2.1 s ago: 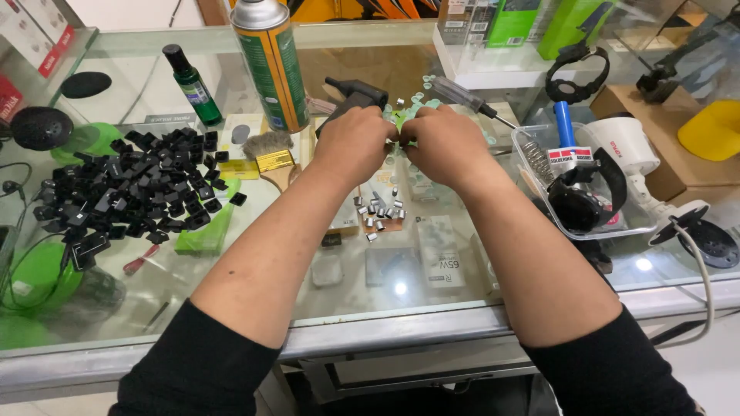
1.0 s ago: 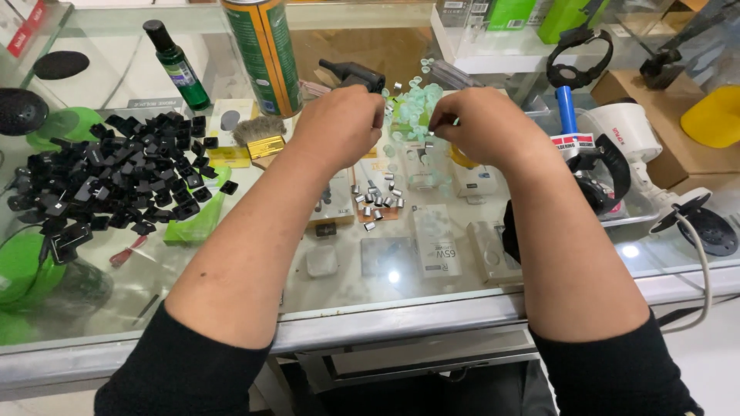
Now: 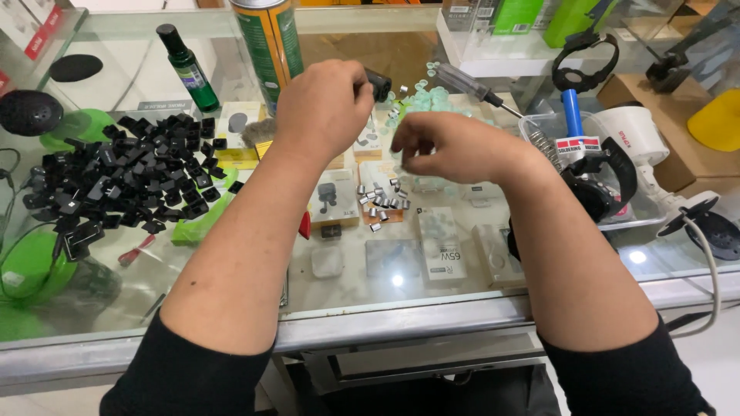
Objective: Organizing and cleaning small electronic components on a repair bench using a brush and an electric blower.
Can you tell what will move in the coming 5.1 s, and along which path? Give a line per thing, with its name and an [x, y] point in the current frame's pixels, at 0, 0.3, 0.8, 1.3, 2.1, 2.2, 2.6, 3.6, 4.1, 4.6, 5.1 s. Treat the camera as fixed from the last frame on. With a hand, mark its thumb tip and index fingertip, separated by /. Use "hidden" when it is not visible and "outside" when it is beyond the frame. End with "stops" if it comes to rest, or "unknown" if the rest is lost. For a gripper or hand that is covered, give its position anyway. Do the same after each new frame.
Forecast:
pile of translucent green rubber domes: [425, 103] [425, 103] [407, 114] [419, 118] stops
pile of small silver metal pieces: [383, 202] [383, 202] [383, 202] [383, 202] [383, 202] [383, 202] [383, 202] [383, 202] [372, 215] [377, 243] [382, 236]
left hand: [361, 86]/[358, 102] [355, 79]/[346, 100] [359, 81]/[348, 102] [356, 77]/[347, 96] [349, 68]/[339, 86] [350, 67]/[342, 85] [352, 73]/[344, 91] [374, 80]/[364, 97] [372, 77]/[360, 94] [369, 85]/[360, 93] [365, 88]/[356, 98]
right hand: [412, 163]/[399, 156] [455, 111]/[442, 115] [443, 133]/[436, 132] [381, 187]/[372, 185] [411, 79]/[407, 81] [396, 104]/[391, 106] [401, 158]/[395, 158] [401, 148]/[388, 139] [345, 236]/[334, 213] [341, 253]/[360, 243] [473, 107]/[464, 109]

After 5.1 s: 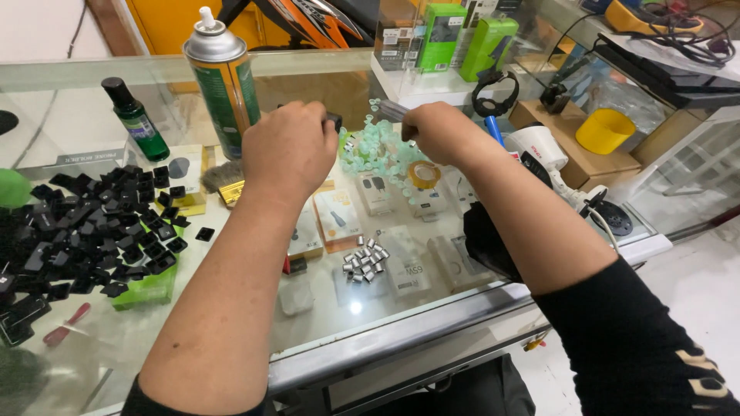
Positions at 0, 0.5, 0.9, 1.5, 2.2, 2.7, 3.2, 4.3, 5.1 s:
yellow tape roll: [423, 174] [423, 174] [423, 174] [423, 174] [423, 174] [419, 172] [428, 133] hidden hidden
clear-handled screwdriver: [393, 111] [393, 111] [393, 111] [393, 111] [393, 111] [393, 111] [393, 111] [382, 112] [342, 106]
right hand: [417, 136]/[410, 138] [411, 143]/[404, 138] [416, 137]/[413, 131] [417, 146]/[410, 141] [383, 243]/[327, 249] [422, 189]/[424, 182] [437, 136]/[430, 128] [412, 136]/[408, 138] [376, 97]/[364, 99]

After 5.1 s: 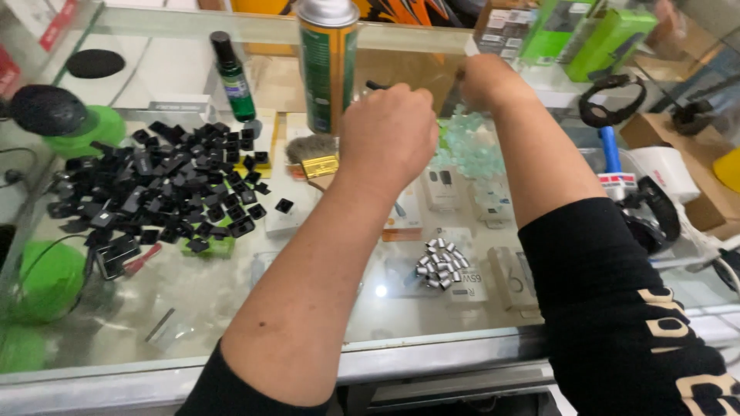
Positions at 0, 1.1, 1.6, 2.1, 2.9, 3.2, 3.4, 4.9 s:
clear-handled screwdriver: [453, 95] [513, 110] [537, 125] stops
pile of translucent green rubber domes: [469, 147] [469, 147] [473, 161] [466, 165] [470, 178] [468, 175] [474, 184] [464, 175]
left hand: [426, 114]/[415, 126] [396, 116]/[397, 132] [419, 112]/[405, 138] [422, 115]/[404, 139] [421, 111]/[404, 139] [420, 114]/[405, 141] [422, 118]/[406, 141] [419, 122]/[407, 145]
right hand: [471, 87]/[456, 87] [521, 113]/[482, 108] [489, 135]/[471, 142] [480, 135]/[462, 140] [449, 144]/[435, 156] [457, 145]/[448, 146] [451, 167]/[441, 160] [445, 147]/[446, 138]

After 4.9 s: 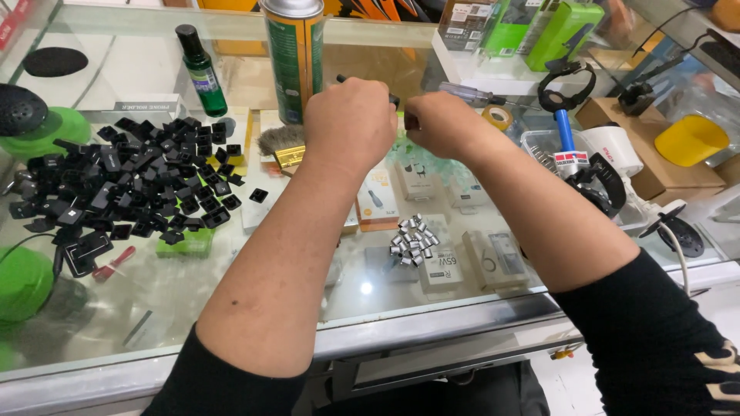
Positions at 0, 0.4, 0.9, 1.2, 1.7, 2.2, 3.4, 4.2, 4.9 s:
pile of translucent green rubber domes: [428, 157] [439, 152] [439, 152] [439, 152] [413, 143] [433, 153] [433, 153] [427, 163] [434, 167]
left hand: [382, 107]/[372, 130] [372, 103]/[368, 121] [372, 99]/[365, 118] [367, 70]/[356, 87] [375, 81]/[364, 98] [381, 83]/[363, 105] [382, 87]/[368, 107] [389, 93]/[371, 112] [373, 191]/[377, 188]
right hand: [411, 134]/[412, 125] [435, 204]/[433, 203] [434, 201]/[422, 201] [381, 175]/[359, 166] [421, 150]/[419, 149] [489, 153]/[479, 152] [458, 107]/[479, 123] [436, 159]/[427, 149] [447, 141]/[435, 134]

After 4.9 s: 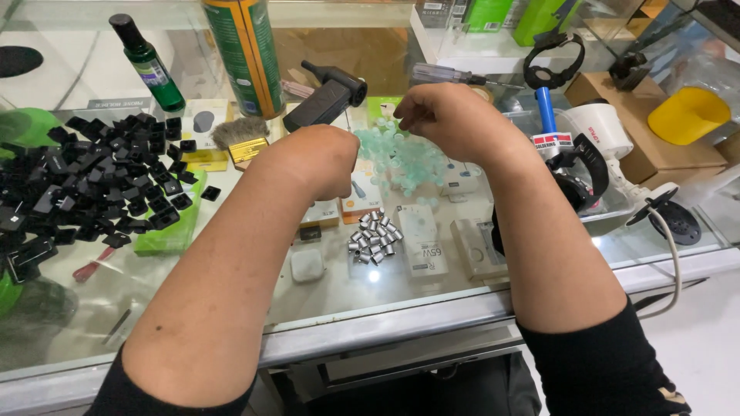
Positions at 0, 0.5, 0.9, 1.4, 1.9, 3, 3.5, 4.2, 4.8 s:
left hand: [337, 185]/[341, 182] [373, 142]/[379, 141] [374, 181]/[373, 179] [409, 210]/[389, 186] [392, 154]/[393, 156] [345, 125]/[349, 132] [356, 128]/[360, 136] [351, 146]/[353, 150] [389, 123]/[397, 123]
right hand: [413, 129]/[400, 122] [447, 186]/[438, 164] [429, 160]/[425, 149] [518, 153]/[502, 168] [443, 169]/[437, 169] [440, 131]/[432, 126] [413, 124]/[395, 120] [445, 145]/[431, 138] [461, 156]/[451, 149]

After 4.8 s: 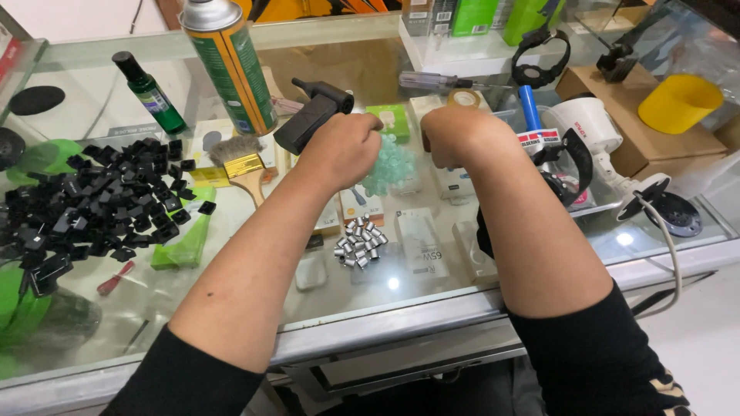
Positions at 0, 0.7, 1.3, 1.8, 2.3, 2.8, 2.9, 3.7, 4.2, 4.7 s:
pile of translucent green rubber domes: [391, 163] [379, 163] [375, 170] [384, 168] [384, 165] [376, 167] [376, 170] [381, 168] [383, 165] [391, 162]
left hand: [371, 133]/[383, 131] [343, 188]/[333, 161] [336, 200]/[341, 198] [329, 139]/[340, 140] [350, 186]/[347, 128] [338, 172]/[356, 125] [336, 160]/[352, 123] [356, 173]/[348, 150] [387, 203]/[359, 142] [410, 200]/[366, 139]
right hand: [448, 160]/[439, 153] [418, 152]/[398, 133] [371, 137]/[352, 134] [386, 122]/[376, 130] [435, 183]/[421, 146] [414, 149]/[396, 136] [414, 136]/[400, 131] [403, 120]/[368, 124] [428, 148]/[416, 141] [428, 149]/[414, 142]

